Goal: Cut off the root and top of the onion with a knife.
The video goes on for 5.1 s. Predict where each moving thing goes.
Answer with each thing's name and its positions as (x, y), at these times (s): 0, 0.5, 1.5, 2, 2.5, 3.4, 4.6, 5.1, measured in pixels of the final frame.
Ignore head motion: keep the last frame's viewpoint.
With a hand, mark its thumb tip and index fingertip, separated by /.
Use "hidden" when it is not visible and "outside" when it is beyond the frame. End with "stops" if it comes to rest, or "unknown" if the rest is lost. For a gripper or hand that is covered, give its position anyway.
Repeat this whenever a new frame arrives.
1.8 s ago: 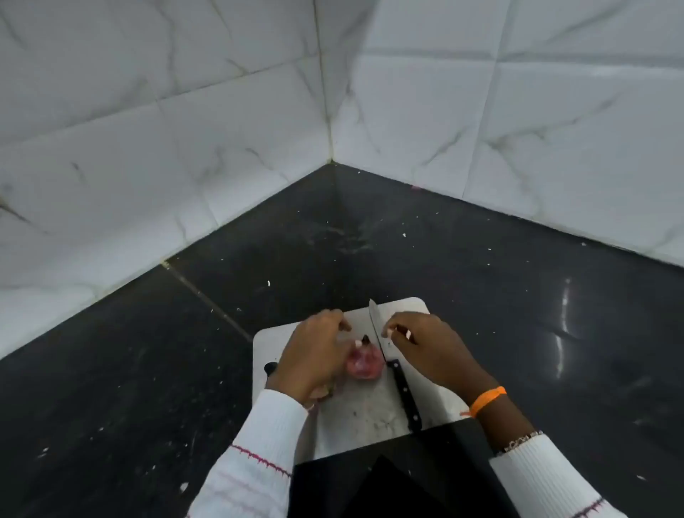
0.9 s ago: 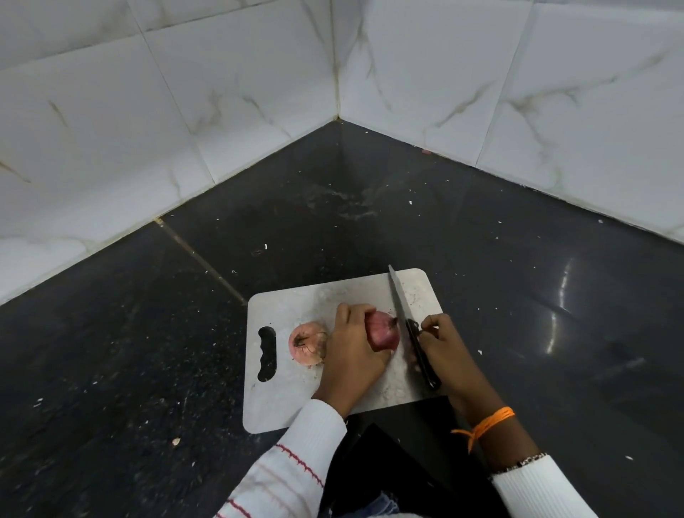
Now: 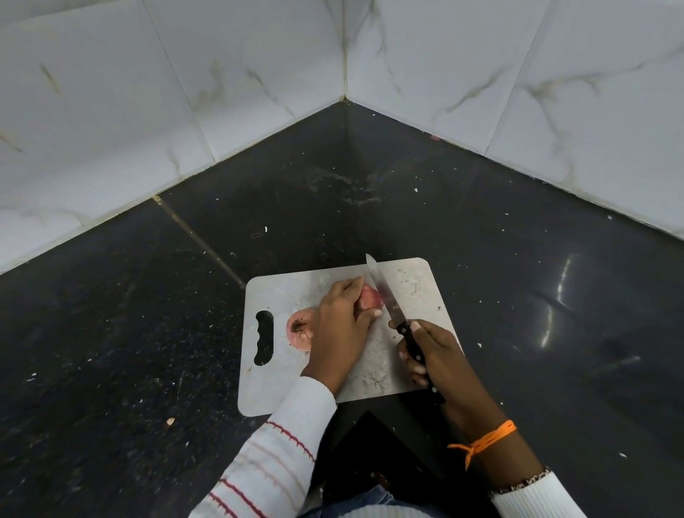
red onion: (368, 299) (369, 299) (369, 298) (370, 298) (368, 295) (365, 304) (353, 262) (363, 275)
black-handled kitchen knife: (401, 324) (409, 313) (395, 320) (388, 306) (389, 306) (389, 315) (386, 289) (394, 288)
left hand: (376, 303)/(359, 268) (376, 308)/(358, 269) (377, 306)/(366, 274) (377, 305)/(367, 276) (375, 303)/(365, 273) (376, 303)/(364, 279) (353, 276)/(355, 241) (380, 282)/(361, 258)
right hand: (412, 320)/(386, 327) (402, 318)/(400, 311) (402, 322)/(384, 338) (391, 309)/(386, 322) (388, 314)/(388, 329) (391, 322)/(390, 338) (391, 290)/(386, 310) (401, 292)/(386, 310)

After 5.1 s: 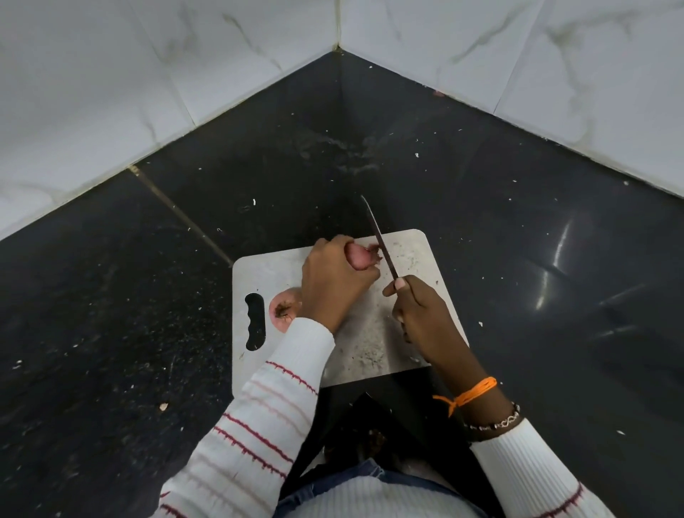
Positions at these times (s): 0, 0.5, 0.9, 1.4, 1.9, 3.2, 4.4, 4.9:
red onion: (359, 255) (366, 278) (362, 276) (362, 276) (355, 278) (357, 285) (367, 282) (364, 279)
black-handled kitchen knife: (392, 270) (403, 286) (391, 298) (379, 284) (375, 288) (390, 300) (393, 302) (405, 292)
left hand: (377, 262)/(357, 236) (375, 284)/(355, 248) (369, 279)/(356, 250) (363, 282)/(354, 252) (355, 285)/(350, 256) (366, 294)/(353, 263) (379, 290)/(366, 263) (378, 285)/(361, 262)
right hand: (400, 274)/(384, 292) (410, 287)/(390, 306) (399, 301)/(385, 324) (378, 297)/(380, 310) (378, 304)/(379, 310) (396, 296)/(384, 321) (392, 312)/(395, 322) (407, 295)/(399, 316)

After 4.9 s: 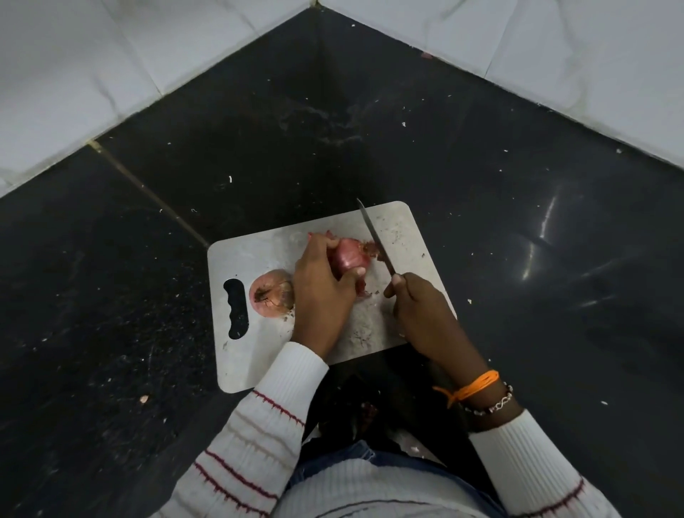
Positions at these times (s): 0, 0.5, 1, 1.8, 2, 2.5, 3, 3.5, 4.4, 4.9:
red onion: (348, 257) (355, 261) (356, 260) (360, 256) (362, 254) (362, 252) (362, 249) (355, 256) (355, 260) (359, 270)
black-handled kitchen knife: (391, 270) (390, 283) (391, 284) (390, 281) (390, 280) (386, 277) (382, 274) (382, 259) (393, 267) (394, 277)
left hand: (363, 264)/(345, 240) (363, 269)/(351, 234) (362, 262)/(348, 228) (364, 264)/(348, 223) (364, 262)/(349, 222) (358, 257)/(350, 221) (356, 257)/(351, 223) (359, 265)/(348, 227) (353, 264)/(355, 224) (373, 285)/(359, 241)
right hand: (393, 274)/(385, 295) (397, 282)/(378, 308) (398, 281)/(376, 299) (398, 284)/(379, 305) (397, 283)/(382, 301) (385, 283)/(386, 308) (380, 288)/(382, 302) (384, 264)/(373, 283) (398, 266)/(385, 294) (398, 275)/(385, 301)

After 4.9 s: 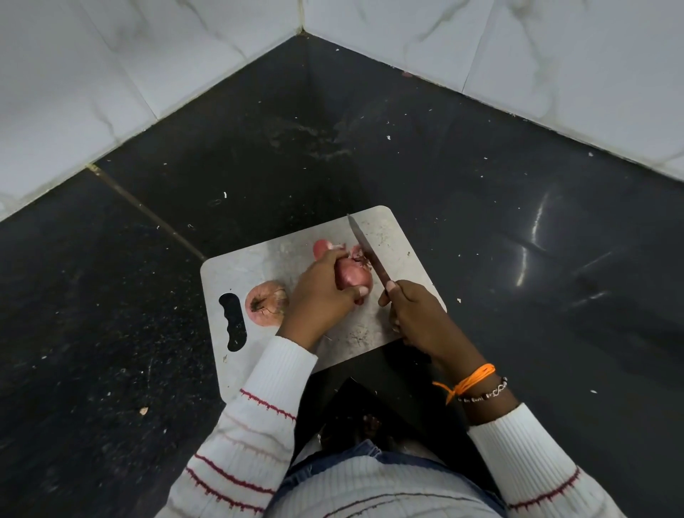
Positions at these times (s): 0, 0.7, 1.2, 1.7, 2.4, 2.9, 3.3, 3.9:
red onion: (352, 274) (344, 263) (346, 260) (342, 259) (341, 261) (335, 266) (338, 264) (333, 260)
black-handled kitchen knife: (385, 279) (378, 279) (375, 282) (366, 275) (361, 265) (389, 269) (374, 283) (361, 276)
left hand: (366, 288)/(350, 247) (349, 265)/(342, 231) (353, 263)/(341, 235) (349, 263)/(338, 237) (343, 262)/(334, 235) (345, 277)/(328, 240) (360, 268)/(325, 238) (349, 254)/(327, 239)
right hand: (389, 276)/(378, 303) (383, 281)/(372, 301) (372, 290)/(374, 311) (366, 290)/(369, 292) (373, 294)/(375, 284) (386, 273)/(390, 286) (371, 300)/(375, 306) (368, 296)/(371, 281)

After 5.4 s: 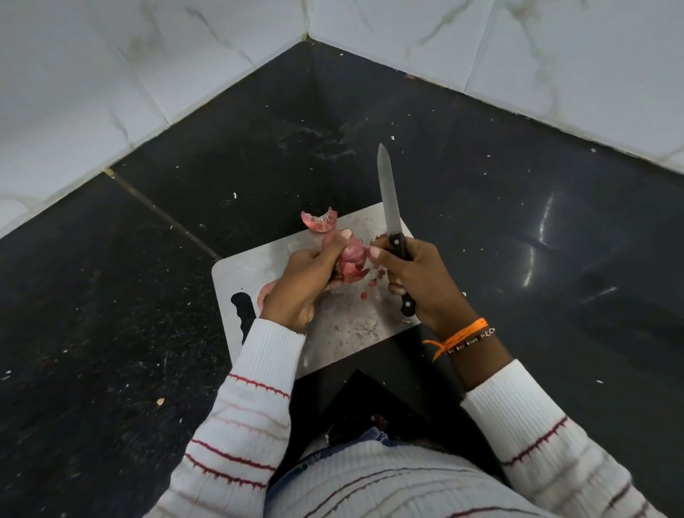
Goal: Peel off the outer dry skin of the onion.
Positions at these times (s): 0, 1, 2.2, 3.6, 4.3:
red onion: (349, 255) (349, 258) (331, 256) (323, 256) (328, 252)
black-handled kitchen knife: (395, 234) (385, 225) (386, 238) (342, 259) (338, 244)
papery pink onion skin: (356, 273) (362, 233) (372, 244) stops
left hand: (349, 229)/(360, 251) (342, 227)/(338, 231) (342, 261)/(331, 229) (317, 266)/(314, 233) (318, 254)/(317, 224)
right hand: (371, 248)/(368, 252) (360, 237)/(360, 238) (381, 246)/(373, 247) (342, 281)/(344, 267) (346, 274)/(349, 245)

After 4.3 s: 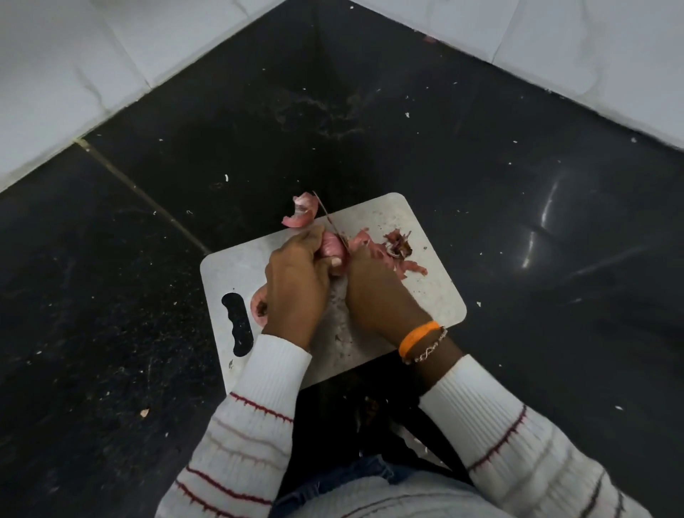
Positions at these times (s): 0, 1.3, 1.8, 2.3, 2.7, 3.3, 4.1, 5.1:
red onion: (332, 251) (332, 263) (346, 269) (348, 262) (349, 262) (344, 265) (343, 269) (366, 281)
black-handled kitchen knife: (343, 242) (363, 268) (376, 280) (392, 279) (380, 283) (372, 281) (386, 269) (353, 237)
left hand: (321, 253)/(320, 218) (342, 279)/(325, 241) (363, 282)/(343, 243) (370, 276)/(348, 238) (359, 274)/(350, 244) (355, 276)/(345, 249) (352, 271)/(337, 232) (342, 270)/(368, 288)
right hand: (351, 278)/(355, 243) (361, 282)/(361, 267) (372, 296)/(370, 294) (390, 299)/(389, 299) (380, 307)/(382, 290) (374, 304)/(372, 286) (392, 286)/(394, 268) (390, 263)/(376, 250)

